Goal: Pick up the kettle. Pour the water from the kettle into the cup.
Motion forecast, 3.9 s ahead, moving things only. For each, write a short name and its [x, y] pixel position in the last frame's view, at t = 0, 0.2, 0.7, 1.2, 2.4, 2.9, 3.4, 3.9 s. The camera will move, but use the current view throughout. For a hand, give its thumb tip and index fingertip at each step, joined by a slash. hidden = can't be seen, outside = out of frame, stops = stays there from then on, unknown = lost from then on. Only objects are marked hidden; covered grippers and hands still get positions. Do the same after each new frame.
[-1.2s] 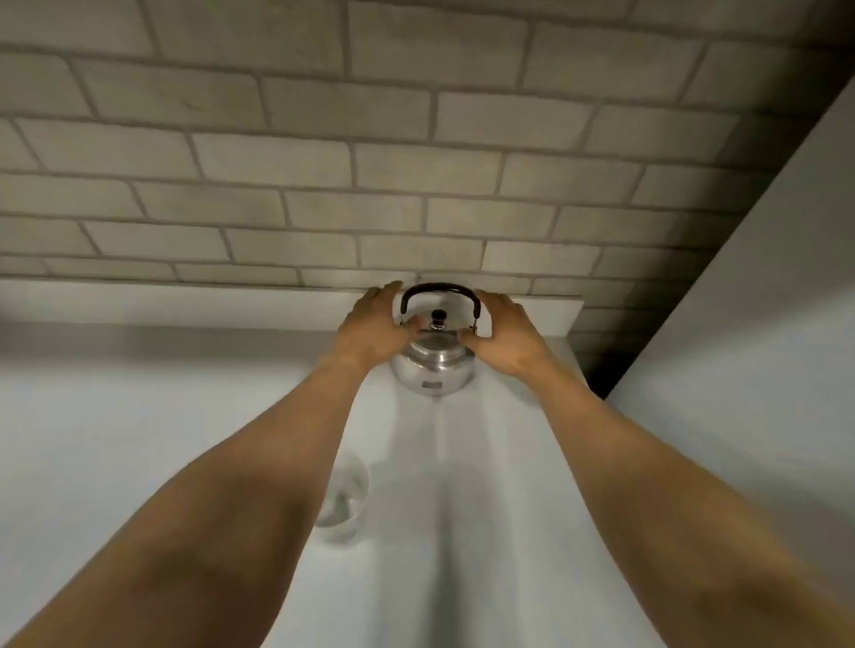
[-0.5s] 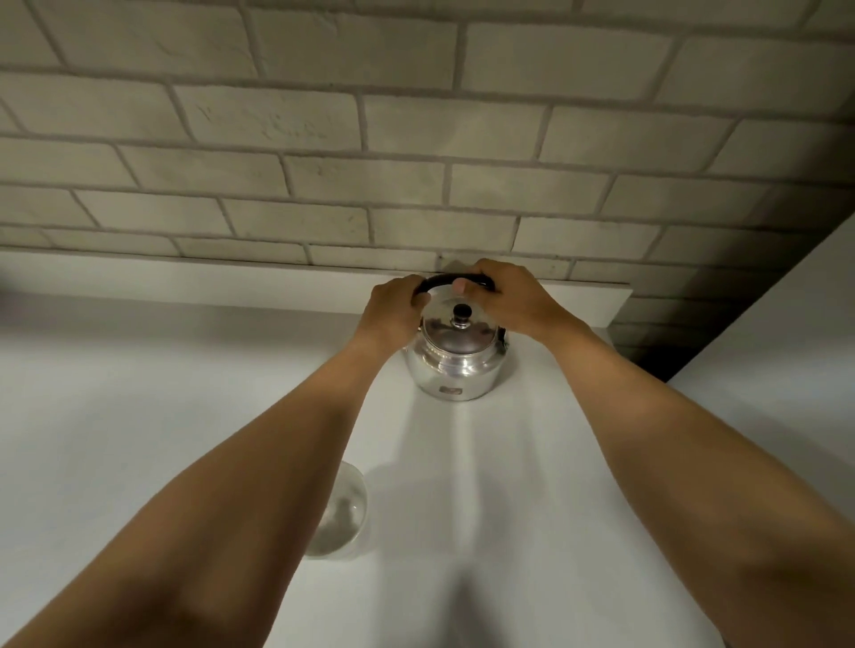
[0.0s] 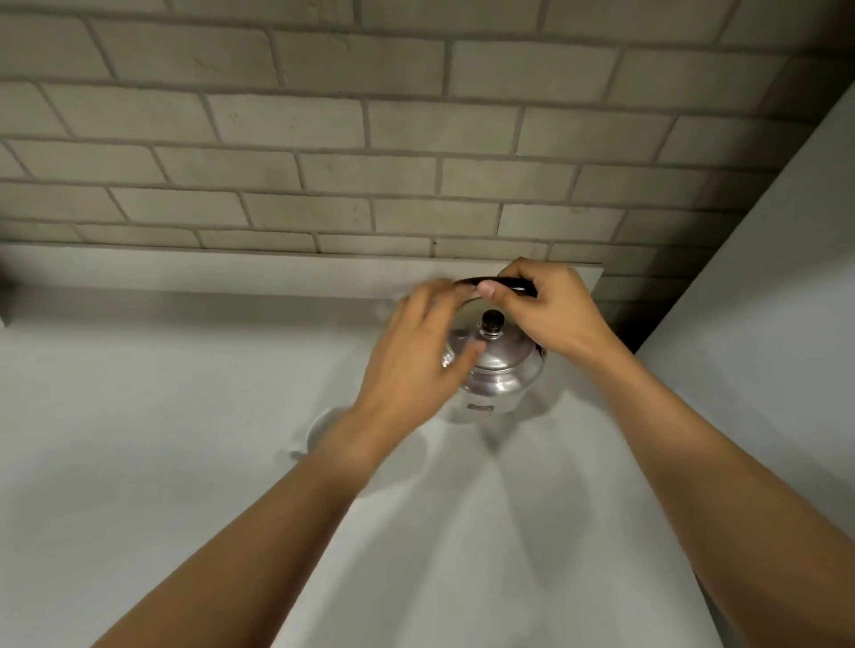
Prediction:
silver kettle with black handle: [490, 358] [507, 403] [502, 474] [496, 459] [508, 423] [516, 421] [519, 413] [521, 407]
left hand: [480, 343]/[470, 290] [508, 438]/[494, 375] [506, 497]/[479, 424] [497, 477]/[462, 402] [480, 445]/[446, 378] [480, 441]/[448, 373] [483, 439]/[449, 371] [484, 432]/[449, 368]
right hand: [482, 283]/[493, 294] [501, 317]/[512, 330] [484, 388]/[505, 402] [430, 373]/[450, 366] [379, 363]/[386, 352] [372, 363]/[383, 355] [364, 363]/[378, 356] [361, 357]/[376, 351]

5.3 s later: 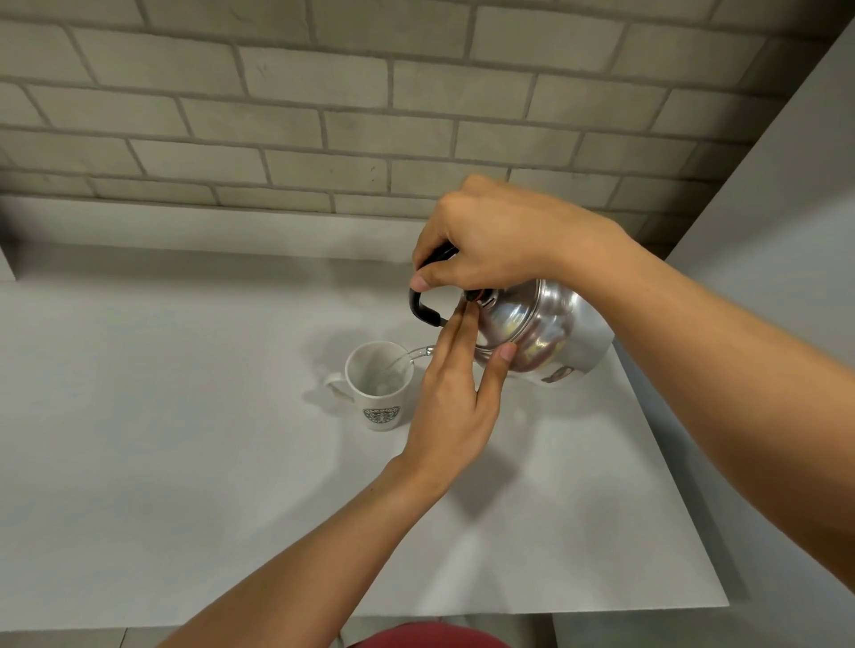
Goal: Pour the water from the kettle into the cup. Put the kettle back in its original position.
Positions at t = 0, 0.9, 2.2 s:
silver kettle with black handle: [537, 322] [530, 366] [466, 268]
left hand: [504, 341]/[472, 296] [485, 314]/[477, 284] [433, 227]/[431, 233]
right hand: [407, 278]/[419, 278] [533, 284]/[531, 267] [501, 232]/[496, 230]

